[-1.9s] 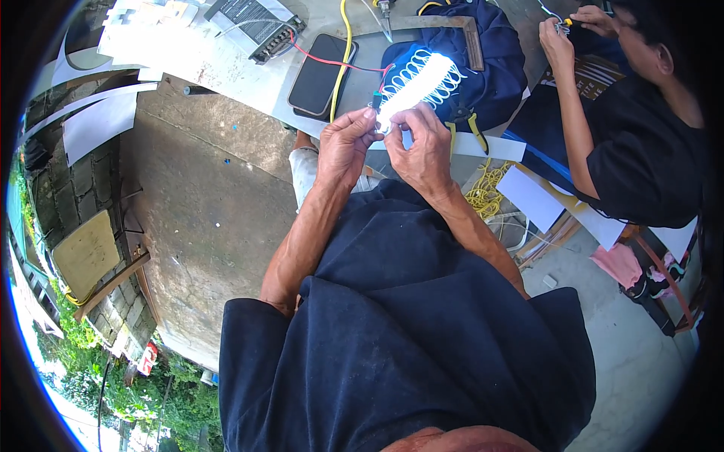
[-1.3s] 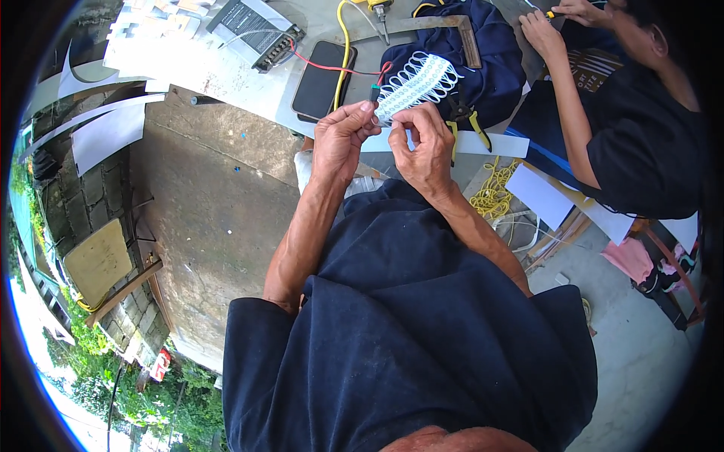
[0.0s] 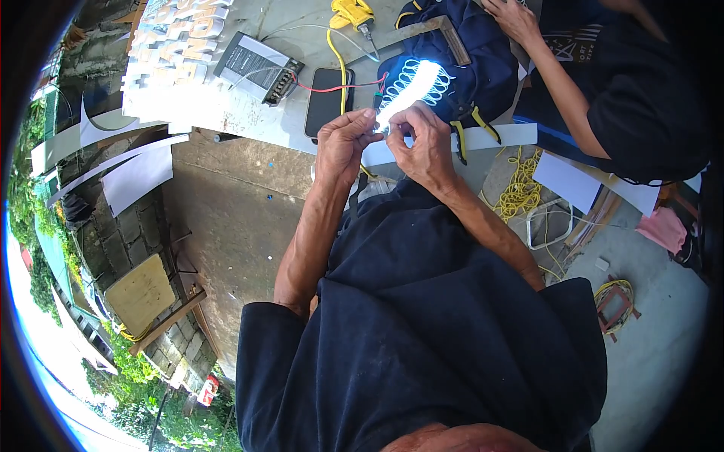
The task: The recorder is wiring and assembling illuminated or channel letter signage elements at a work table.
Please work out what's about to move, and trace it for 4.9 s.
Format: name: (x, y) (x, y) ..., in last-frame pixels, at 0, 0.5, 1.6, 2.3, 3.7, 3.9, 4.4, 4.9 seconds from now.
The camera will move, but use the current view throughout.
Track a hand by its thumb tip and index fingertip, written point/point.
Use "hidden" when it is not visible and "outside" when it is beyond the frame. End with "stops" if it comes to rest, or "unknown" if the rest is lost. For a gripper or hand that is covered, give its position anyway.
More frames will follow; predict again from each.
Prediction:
white LED module strip with looped wires: (411, 90) (413, 90) (413, 91) (413, 91) (412, 101) (413, 101) (422, 102) (431, 111)
red power lead with green connector: (348, 86) (351, 86) (351, 86) (350, 87) (356, 86) (360, 86) (358, 85) (361, 74)
left hand: (367, 112)/(373, 112) (367, 112)/(373, 111) (369, 112)/(375, 111) (369, 112)/(375, 112) (378, 139)/(382, 138) (382, 138)/(386, 137) (385, 125)/(393, 122) (381, 121)/(383, 122)

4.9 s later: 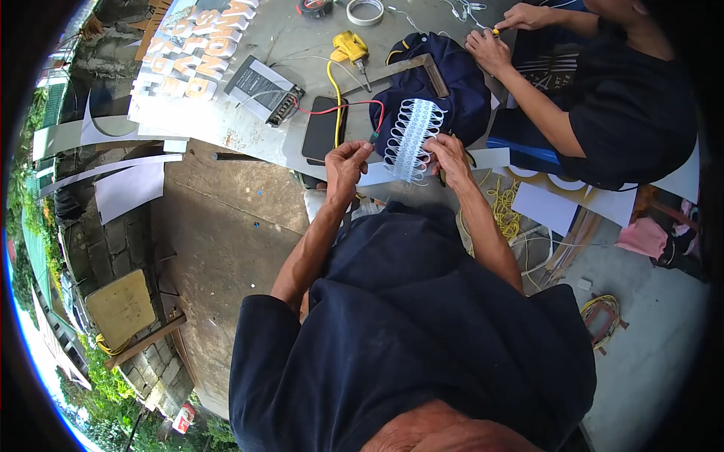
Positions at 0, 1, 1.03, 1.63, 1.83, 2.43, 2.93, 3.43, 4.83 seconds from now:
white LED module strip with looped wires: (414, 139) (394, 151) (390, 150) (322, 182) (271, 196) (188, 218) (157, 215) (110, 176) (132, 70)
red power lead with green connector: (355, 103) (340, 107) (340, 107) (340, 107) (340, 107) (340, 107) (340, 107) hidden hidden
left hand: (370, 145)/(372, 147) (378, 150)/(390, 146) (378, 151)/(388, 146) (313, 183)/(322, 177) (257, 198)/(268, 186) (178, 259)/(184, 250) (76, 321)/(65, 289) unknown
right hand: (426, 143)/(424, 149) (422, 154)/(408, 144) (415, 157)/(402, 148) (332, 187)/(327, 174) (278, 195)/(275, 184) (188, 215)/(186, 205) (155, 208)/(153, 202) (109, 171)/(111, 166) (129, 78)/(138, 66)

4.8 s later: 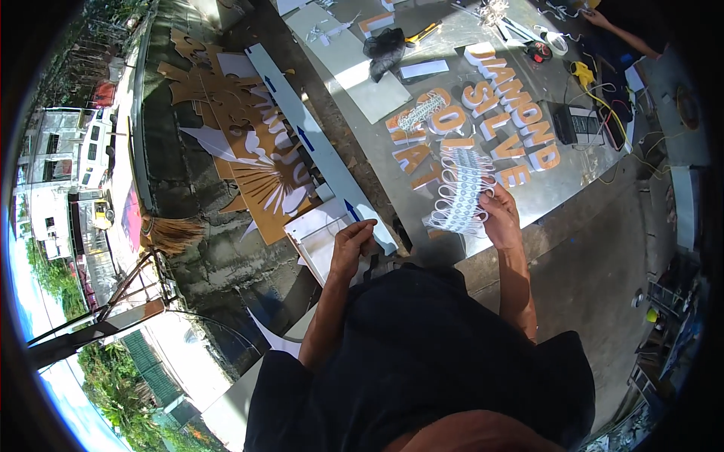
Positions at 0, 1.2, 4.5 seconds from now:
white LED module strip with looped wires: (463, 190) (482, 72) outside
left hand: (370, 227)/(376, 222) (319, 139)/(322, 144) unknown
right hand: (482, 197)/(477, 176) (498, 82)/(500, 72) (424, 10)/(429, 10)

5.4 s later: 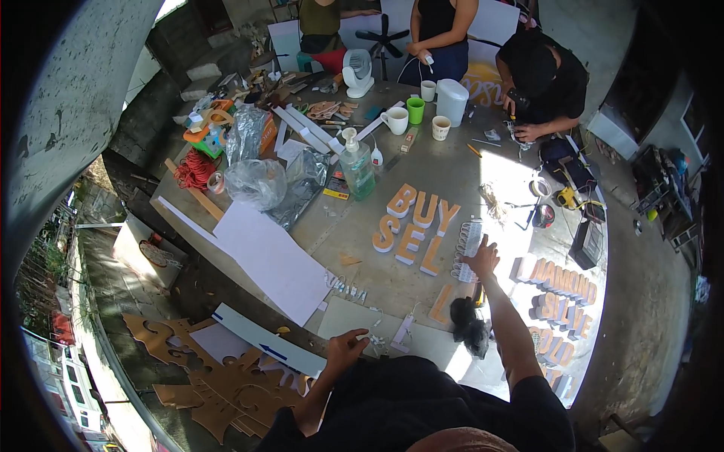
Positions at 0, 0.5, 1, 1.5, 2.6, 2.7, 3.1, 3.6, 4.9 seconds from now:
white LED module strip with looped wires: (468, 250) (470, 248) (483, 308) (544, 371) (550, 365) stops
left hand: (368, 341)/(366, 333) (368, 337)/(368, 329) (376, 342)/(379, 334) (420, 360)/(424, 352) (452, 378)/(453, 371) unknown
right hand: (464, 261)/(487, 235) (478, 247)/(494, 235) (503, 299)/(507, 286) (552, 378)/(562, 366) (549, 378)/(558, 367) (549, 378)/(559, 367) (550, 377)/(559, 367) (554, 364)/(560, 355) (588, 359)/(583, 356)

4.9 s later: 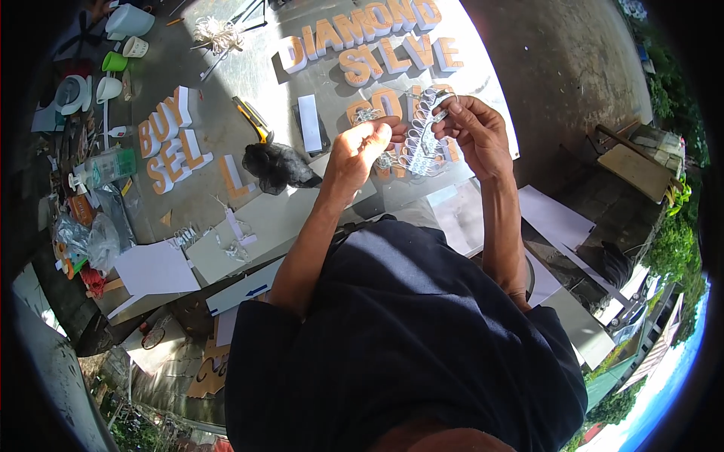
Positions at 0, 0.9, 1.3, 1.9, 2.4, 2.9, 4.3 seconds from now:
single small LED module with wire leads: (442, 102) (522, 139) (538, 121) (575, 75) (578, 62) (585, 36) (590, 26)
left hand: (389, 129)/(395, 121) (529, 125)/(527, 132) (538, 108)/(535, 115) (568, 53)/(564, 50) (569, 40)/(567, 41) (577, 16)/(574, 15) (576, 11)/(575, 11)
right hand: (457, 105)/(444, 105) (543, 120)/(537, 109) (549, 91)/(545, 85) (570, 43)/(564, 41) (572, 35)/(566, 34) (583, 10)/(572, 10) (589, 12)/(584, 11)

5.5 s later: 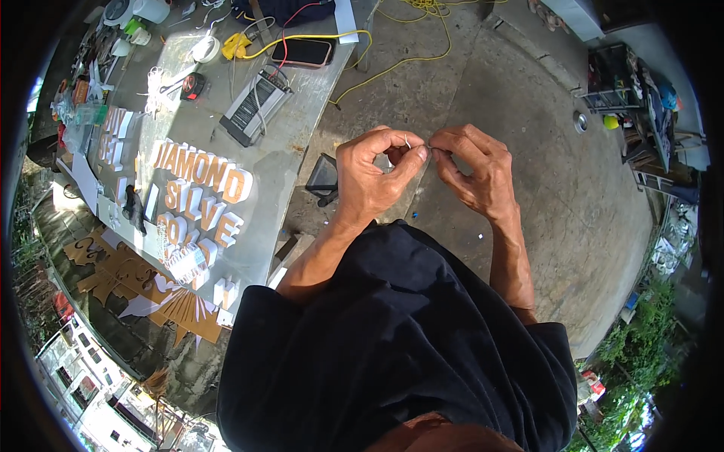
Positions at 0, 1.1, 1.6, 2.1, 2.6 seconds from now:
single small LED module with wire leads: (412, 148) (419, 75) (429, 91) (431, 115) (424, 94)
left hand: (420, 152)/(418, 147) (428, 73)/(428, 68) (436, 70)/(433, 70) (447, 94)/(440, 94) (434, 81)/(425, 80)
right hand: (438, 154)/(437, 144) (448, 67)/(441, 59) (481, 30)/(466, 23) (442, 78)/(423, 69) (433, 70)/(425, 61)

